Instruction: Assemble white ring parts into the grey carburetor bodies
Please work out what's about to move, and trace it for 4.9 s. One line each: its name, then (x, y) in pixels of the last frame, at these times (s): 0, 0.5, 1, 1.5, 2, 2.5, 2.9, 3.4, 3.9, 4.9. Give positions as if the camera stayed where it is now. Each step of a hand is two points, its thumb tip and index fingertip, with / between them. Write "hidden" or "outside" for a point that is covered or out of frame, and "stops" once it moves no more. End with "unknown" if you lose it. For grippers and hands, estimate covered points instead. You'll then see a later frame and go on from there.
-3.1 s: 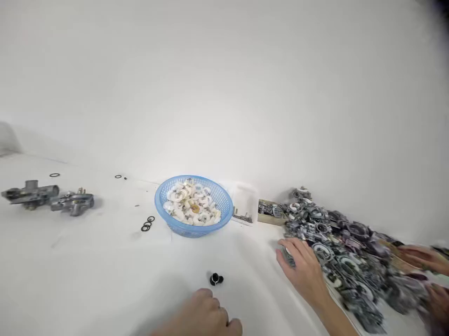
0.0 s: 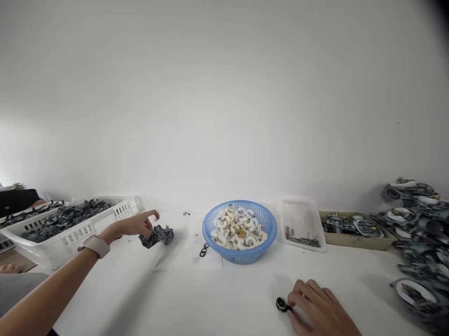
grey carburetor body: (149, 238) (217, 320) outside (266, 321) (261, 321) (271, 305) (269, 302) (261, 321) (258, 324) (255, 321)
white plastic ring float: hidden hidden hidden hidden hidden hidden hidden (258, 277) (256, 305) (262, 310)
left hand: (156, 230)/(157, 225) (210, 317)/(227, 282) outside/(266, 310) outside/(263, 312) outside/(260, 307) (267, 305)/(260, 302) (269, 309)/(259, 302) outside/(258, 313) outside/(259, 315) outside/(254, 316)
right hand: (297, 306)/(293, 309) outside/(260, 321) outside/(257, 326) outside/(266, 305) (275, 265)/(274, 249) (241, 227)/(242, 221) (241, 228)/(242, 222) (265, 285)/(261, 288) (265, 321)/(256, 306) (263, 323)/(271, 322)

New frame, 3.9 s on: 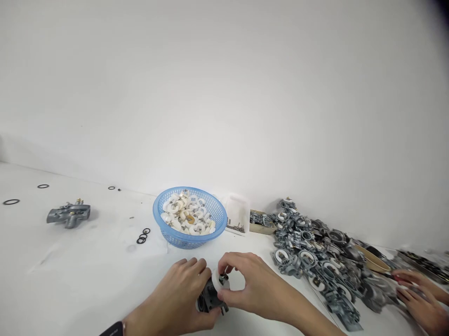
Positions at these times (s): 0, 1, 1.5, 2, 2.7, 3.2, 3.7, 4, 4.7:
grey carburetor body: (211, 297) (211, 295) (212, 296) (216, 292) (220, 290) stops
left hand: (212, 309)/(207, 289) (209, 309)/(204, 291) (210, 309)/(206, 289) (215, 299)/(210, 288) (223, 312)/(209, 283) stops
right hand: (227, 293)/(221, 282) (215, 294)/(223, 291) (212, 299)/(221, 295) (243, 230)/(248, 230) (233, 225)/(233, 221) (233, 224)/(233, 220) unknown

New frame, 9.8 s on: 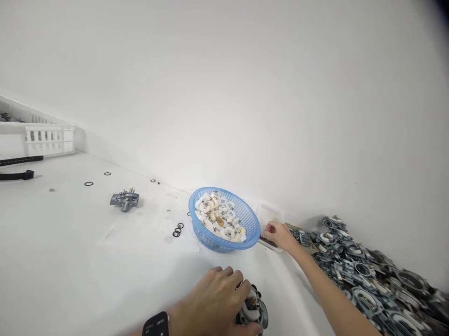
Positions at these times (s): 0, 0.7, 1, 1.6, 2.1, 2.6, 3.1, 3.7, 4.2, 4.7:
left hand: (256, 334)/(244, 299) (243, 319)/(249, 298) (243, 318)/(250, 299) (244, 317)/(251, 297) (247, 317)/(251, 298) stops
right hand: (261, 228)/(262, 226) (261, 284)/(259, 287) (264, 285)/(259, 290) (263, 287)/(258, 291) (261, 288)/(254, 291) (262, 290)/(257, 300) (262, 284)/(258, 295) (260, 283)/(257, 292) (260, 283)/(258, 294) (260, 280)/(255, 294)

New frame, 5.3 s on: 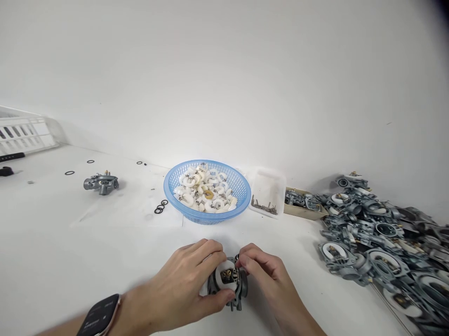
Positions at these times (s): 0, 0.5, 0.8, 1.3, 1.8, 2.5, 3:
right hand: (241, 253)/(240, 274) (249, 276)/(240, 265) (248, 276)/(239, 262) (249, 290)/(237, 264) (247, 289)/(237, 261) (247, 290)/(237, 260) (246, 305)/(232, 261)

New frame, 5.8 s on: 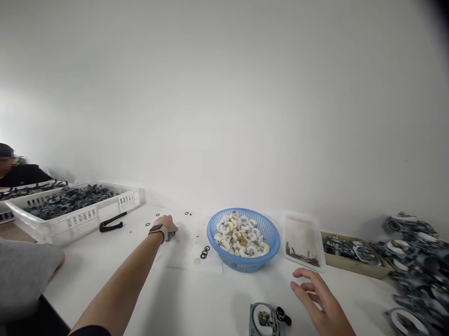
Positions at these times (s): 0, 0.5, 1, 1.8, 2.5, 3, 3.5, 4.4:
grey carburetor body: (267, 321) (267, 321) (286, 299) (285, 292) (280, 290) stops
grey carburetor body: (170, 233) (181, 234) outside outside outside outside outside outside
white plastic ring float: (262, 318) (262, 318) (283, 291) (284, 285) (278, 283) stops
left hand: (177, 226)/(174, 222) (184, 239)/(185, 224) outside/(255, 324) outside/(274, 335) outside/(270, 321) unknown
right hand: (291, 280)/(293, 277) outside/(262, 296) (286, 305)/(283, 269) (284, 293)/(284, 269) (251, 235)/(251, 235) (250, 242)/(250, 235) (247, 242)/(248, 235) outside/(253, 334)

